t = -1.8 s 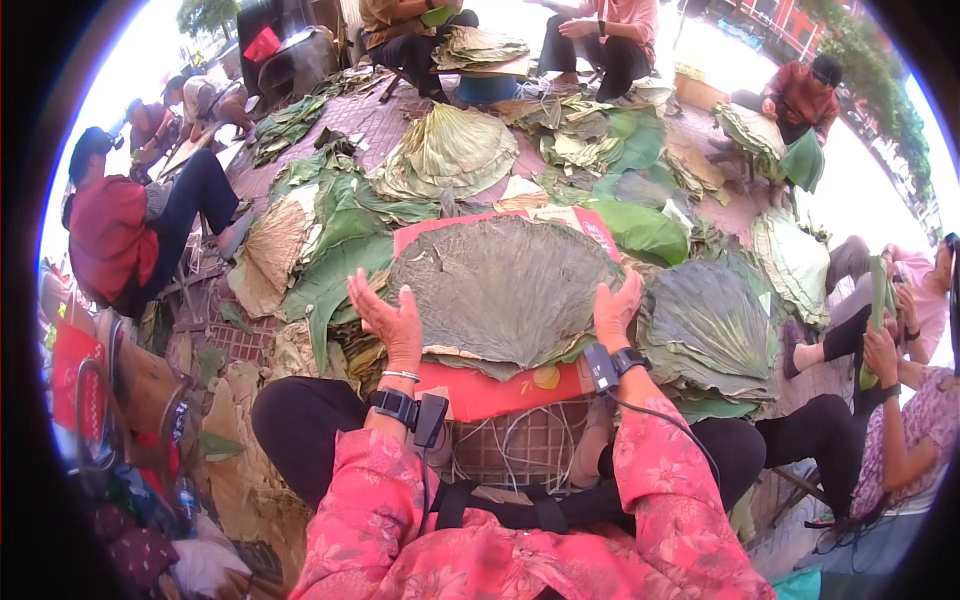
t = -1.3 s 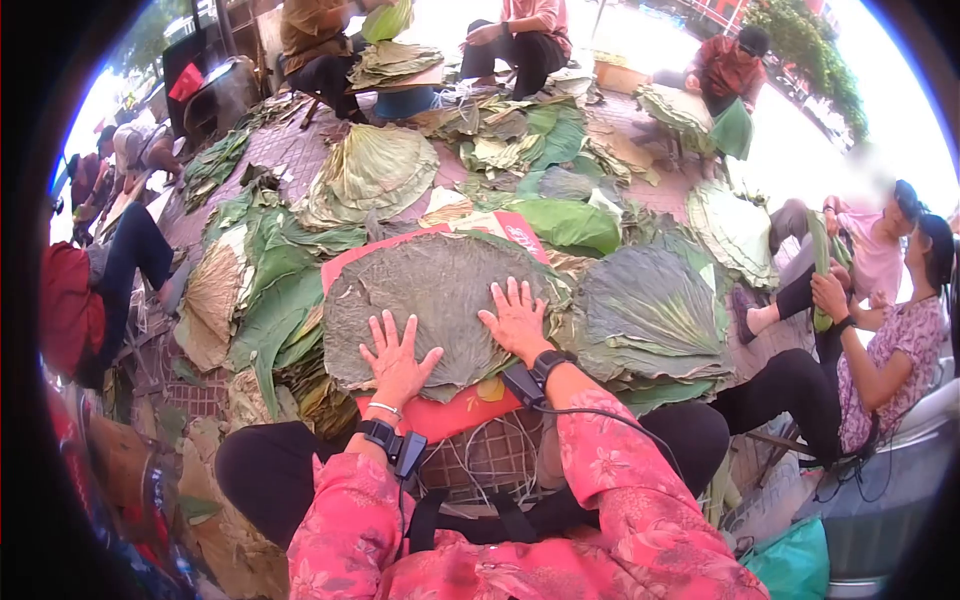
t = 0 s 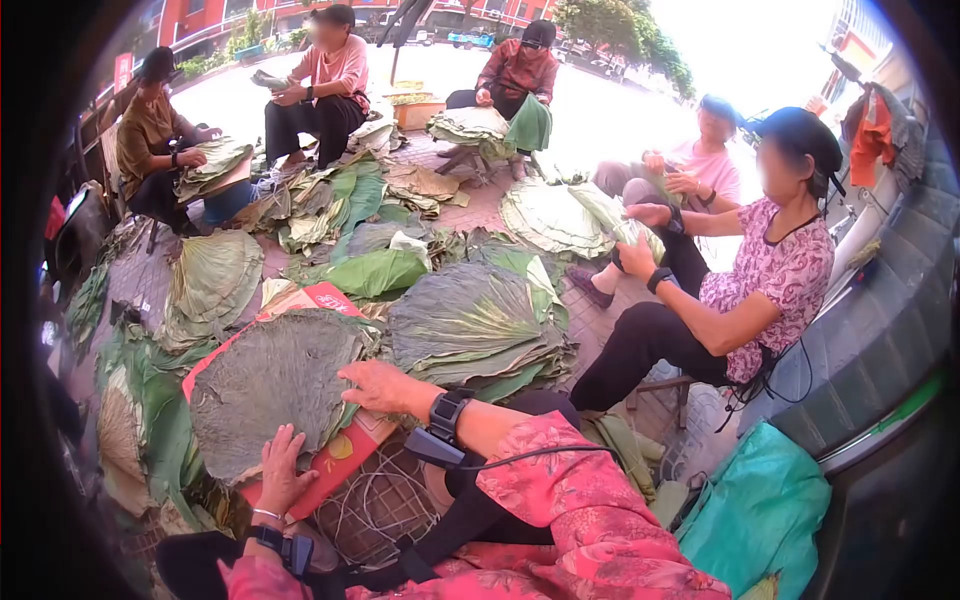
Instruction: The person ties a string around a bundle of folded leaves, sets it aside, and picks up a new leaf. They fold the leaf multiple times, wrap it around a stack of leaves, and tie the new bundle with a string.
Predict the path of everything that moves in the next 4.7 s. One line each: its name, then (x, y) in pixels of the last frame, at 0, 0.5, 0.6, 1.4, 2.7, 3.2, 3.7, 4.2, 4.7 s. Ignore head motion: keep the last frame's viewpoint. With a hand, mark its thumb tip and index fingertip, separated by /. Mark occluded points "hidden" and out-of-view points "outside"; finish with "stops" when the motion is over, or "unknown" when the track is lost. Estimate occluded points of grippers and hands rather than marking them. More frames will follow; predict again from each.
stack of dried lotus leaves: (278, 387) (278, 387) (278, 387) (274, 391) (273, 393) (273, 393) (276, 386) (250, 409) (244, 395)
dark lotus leaf with green veins: (465, 315) (465, 315) (465, 315) (465, 315) (465, 315) (464, 309) (441, 280) (370, 324) (405, 311)
left hand: (317, 481)/(301, 438) (306, 456)/(299, 436) (304, 454)/(297, 435) (287, 438)/(287, 428) (313, 468)/(298, 439) (310, 465)/(297, 439) (302, 467)/(293, 446) (295, 466)/(285, 447) (318, 404)/(296, 393)
right hand: (347, 398)/(343, 375) (346, 397)/(342, 376) (345, 398)/(342, 377) (348, 399)/(344, 381) (482, 300)/(481, 285) (531, 334)/(525, 326) (477, 252)/(481, 253) (388, 342)/(392, 338) (439, 294)/(441, 294)

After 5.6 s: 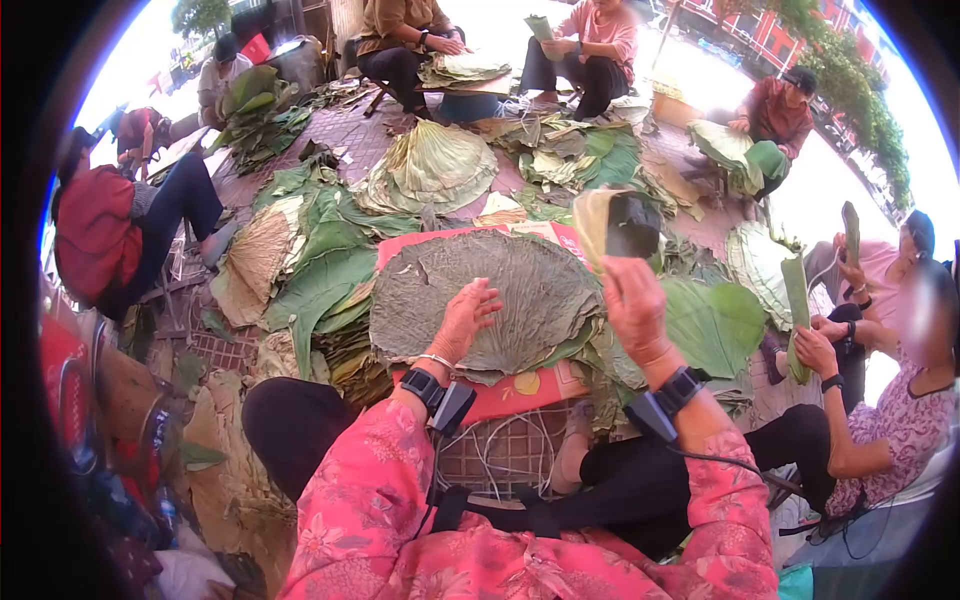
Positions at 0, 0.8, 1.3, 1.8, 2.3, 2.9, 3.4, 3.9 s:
dark lotus leaf with green veins: (618, 228) (485, 299) (485, 293) (481, 303) (482, 304) (470, 299) (495, 290) (495, 290)
left hand: (476, 279)/(489, 283) (435, 313)/(437, 314) (420, 310)/(422, 317) (404, 314)/(405, 318) (443, 308)/(423, 279) (502, 342)/(487, 305) stops
right hand: (608, 281)/(606, 262) (548, 300)/(561, 294) (573, 286)/(583, 279) (584, 305)/(596, 301) (561, 305)/(567, 289) (558, 256)/(572, 234) (510, 261)/(522, 240) (592, 220)/(596, 195)

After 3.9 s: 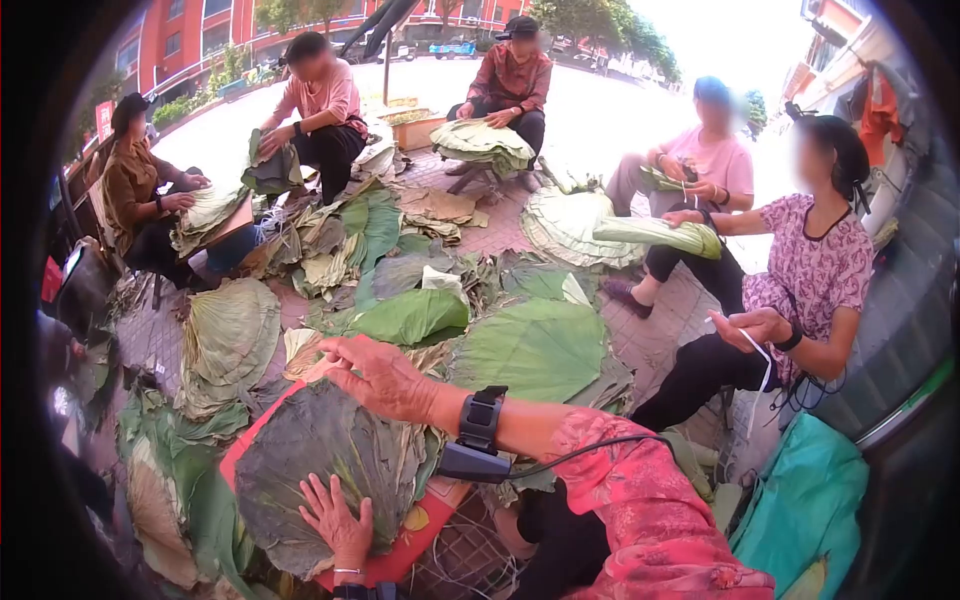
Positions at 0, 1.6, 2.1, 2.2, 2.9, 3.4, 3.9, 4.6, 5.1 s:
knotted white string: (754, 345) (754, 345) (754, 345) (754, 345) (754, 345) (754, 345) (754, 345) (648, 531) (574, 525)
left hand: (366, 507)/(330, 479) (366, 504)/(330, 477) (371, 503)/(336, 475) (372, 503)/(337, 476) (365, 504)/(331, 479) (366, 505)/(331, 480) (366, 505)/(331, 481) (563, 582)/(576, 556) (464, 551)/(465, 552)
right hand: (337, 376)/(326, 345) (415, 480)/(374, 380) (395, 549)/(330, 506) (391, 549)/(332, 510) (753, 278)/(604, 98) (431, 523)/(388, 478) (429, 549)/(418, 540) (431, 595)/(419, 588) outside

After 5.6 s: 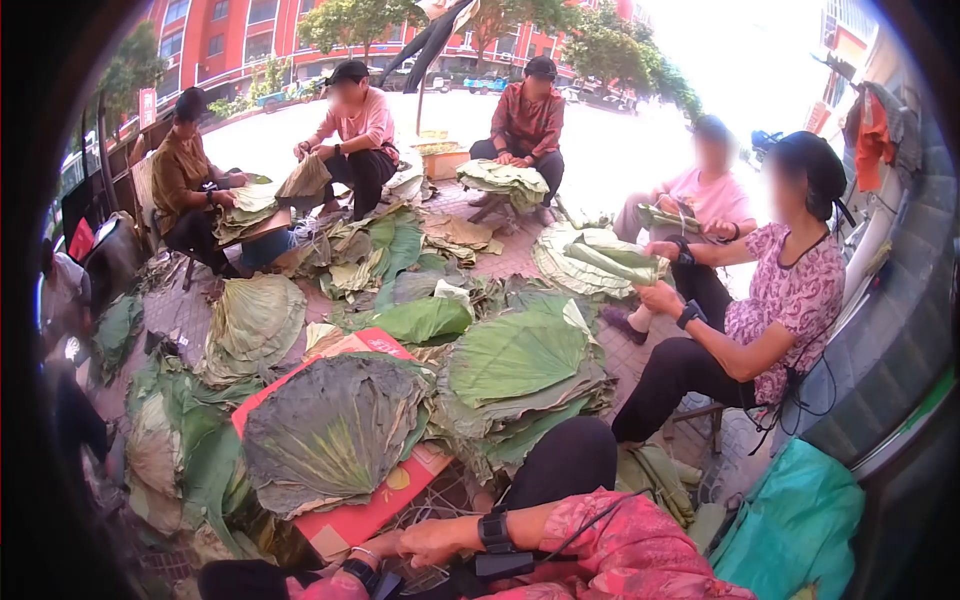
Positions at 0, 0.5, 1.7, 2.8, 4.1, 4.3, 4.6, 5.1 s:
stack of dried lotus leaves: (330, 427) (330, 427) (330, 427) (330, 427) (336, 432) (336, 432) (328, 431) (316, 444)
left hand: (421, 548)/(417, 543) (427, 543)/(422, 536) (363, 462)/(345, 437) (364, 463)/(346, 438) (363, 462)/(345, 438) (363, 453)/(344, 428) (375, 401)/(375, 395) (339, 425)/(335, 417)
right hand: (419, 566)/(413, 558) (410, 553)/(405, 544) (359, 416)/(350, 398) (363, 390)/(365, 367) (402, 376)/(406, 366) (398, 370)/(406, 363) (373, 365)/(372, 366) (347, 369)/(345, 373)

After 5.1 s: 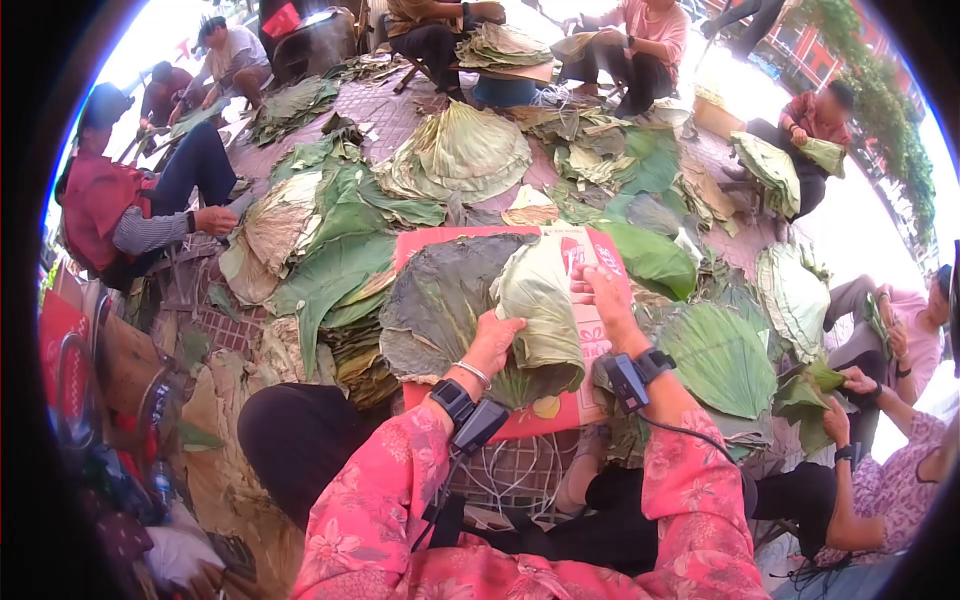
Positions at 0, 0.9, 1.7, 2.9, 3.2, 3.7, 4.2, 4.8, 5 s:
left hand: (528, 319)/(527, 307) (487, 307)/(487, 276) (468, 358)/(472, 333) (481, 378)/(483, 365) (461, 378)/(458, 370) (520, 371)/(508, 330) (506, 370)/(493, 331) (401, 355)/(420, 359) (391, 346)/(390, 336)
right hand: (583, 273)/(572, 271) (519, 353)/(524, 314) (516, 353)/(523, 313) (516, 354)/(523, 313) (516, 353)/(523, 314) (516, 353)/(524, 314) (484, 338)/(490, 306) (475, 344)/(484, 306) unknown

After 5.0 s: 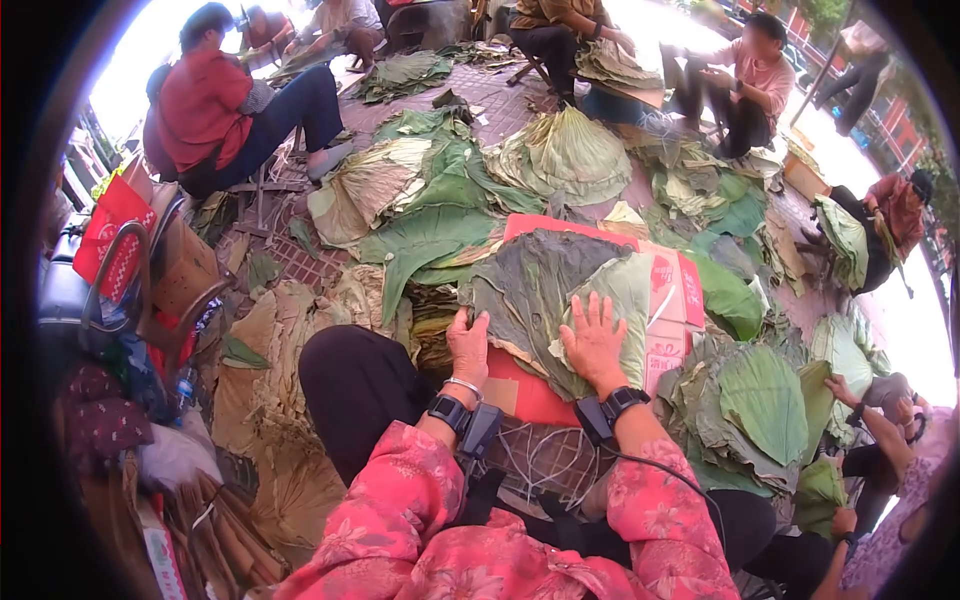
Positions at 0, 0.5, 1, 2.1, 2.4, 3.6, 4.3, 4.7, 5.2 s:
stack of dried lotus leaves: (559, 307) (592, 303) (598, 303) (605, 307) (606, 308) (630, 313) (626, 319) (621, 330) (620, 327)
white plastic tie string: (660, 307) (660, 307) (660, 307) (660, 307) (660, 307) (660, 307) (660, 307) (558, 347) (560, 349)
left hand: (487, 311)/(486, 302) (587, 352)/(599, 330) (592, 351)/(598, 330) (577, 353)/(574, 321) (572, 344)/(553, 318) (635, 378)/(633, 344) (635, 382)/(636, 344) (531, 345)/(524, 349) (533, 330)/(521, 346)

